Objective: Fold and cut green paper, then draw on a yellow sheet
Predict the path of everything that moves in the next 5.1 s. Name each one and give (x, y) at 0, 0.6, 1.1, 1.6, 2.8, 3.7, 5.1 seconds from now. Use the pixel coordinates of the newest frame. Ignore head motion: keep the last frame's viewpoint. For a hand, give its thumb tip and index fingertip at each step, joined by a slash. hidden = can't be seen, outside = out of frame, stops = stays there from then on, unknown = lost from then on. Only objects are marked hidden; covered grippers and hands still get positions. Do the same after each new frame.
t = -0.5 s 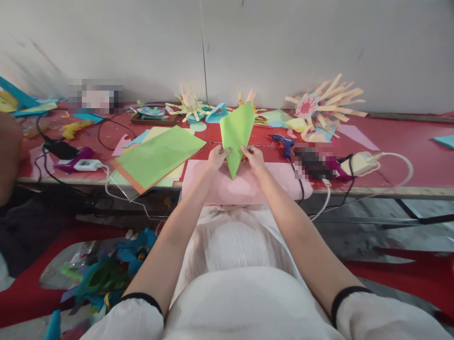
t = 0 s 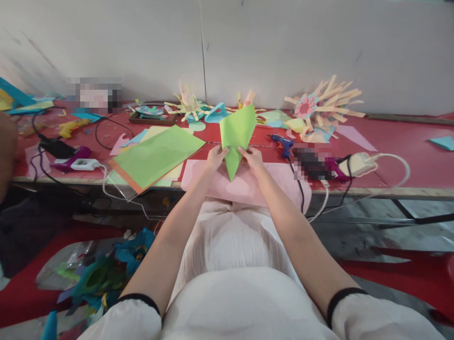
folded green paper cone: (236, 138) (235, 139) (234, 141) (235, 141) (235, 142) (235, 145) (235, 151)

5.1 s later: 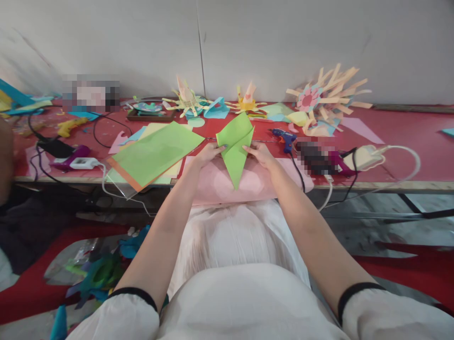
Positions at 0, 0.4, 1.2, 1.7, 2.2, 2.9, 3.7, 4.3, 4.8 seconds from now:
left hand: (228, 147)/(229, 148) (229, 150)/(231, 149) (232, 157)/(233, 147) (232, 156)/(232, 149) (229, 150)/(232, 148) (229, 152)/(231, 149) (231, 157)/(233, 152) (230, 152)/(232, 149) (228, 151)/(232, 149)

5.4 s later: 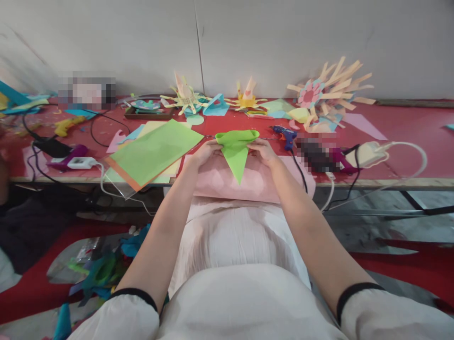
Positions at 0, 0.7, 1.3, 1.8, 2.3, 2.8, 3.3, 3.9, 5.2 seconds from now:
folded green paper cone: (237, 151) (236, 148) (236, 149) (236, 152) (233, 156) (232, 156) (232, 156) (233, 157) (232, 160)

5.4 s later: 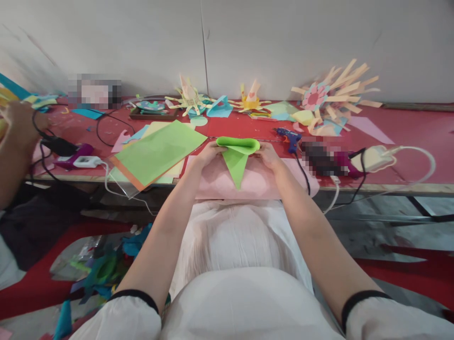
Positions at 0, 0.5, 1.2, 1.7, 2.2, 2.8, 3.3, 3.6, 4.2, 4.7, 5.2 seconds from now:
right hand: (248, 150)/(247, 148) (250, 148)/(251, 146) (248, 151)/(247, 148) (248, 151)/(247, 148) (249, 151)/(247, 147) (244, 151)/(241, 146) (236, 151)/(236, 144) (239, 148)/(238, 145) (238, 149)/(236, 147) (242, 148)/(242, 146) (246, 146)/(243, 147)

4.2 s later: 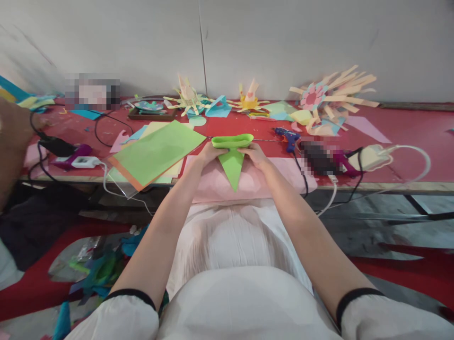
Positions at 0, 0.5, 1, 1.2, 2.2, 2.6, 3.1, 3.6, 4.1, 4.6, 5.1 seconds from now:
left hand: (228, 151)/(229, 141) (227, 150)/(227, 138) (228, 149)/(227, 139) (228, 149)/(228, 139) (225, 147)/(227, 142) (223, 144)/(224, 141) (222, 144)/(221, 140) (223, 142)/(222, 142) (225, 146)/(227, 144) (224, 145)/(228, 142) (227, 151)/(229, 145)
right hand: (236, 149)/(235, 146) (241, 148)/(240, 146) (244, 145)/(242, 147) (244, 146)/(242, 147) (244, 144)/(244, 144) (246, 143)/(245, 142) (246, 143)/(246, 143) (246, 143)/(245, 143) (245, 144)/(245, 144) (246, 142)/(245, 144) (242, 146)/(242, 147)

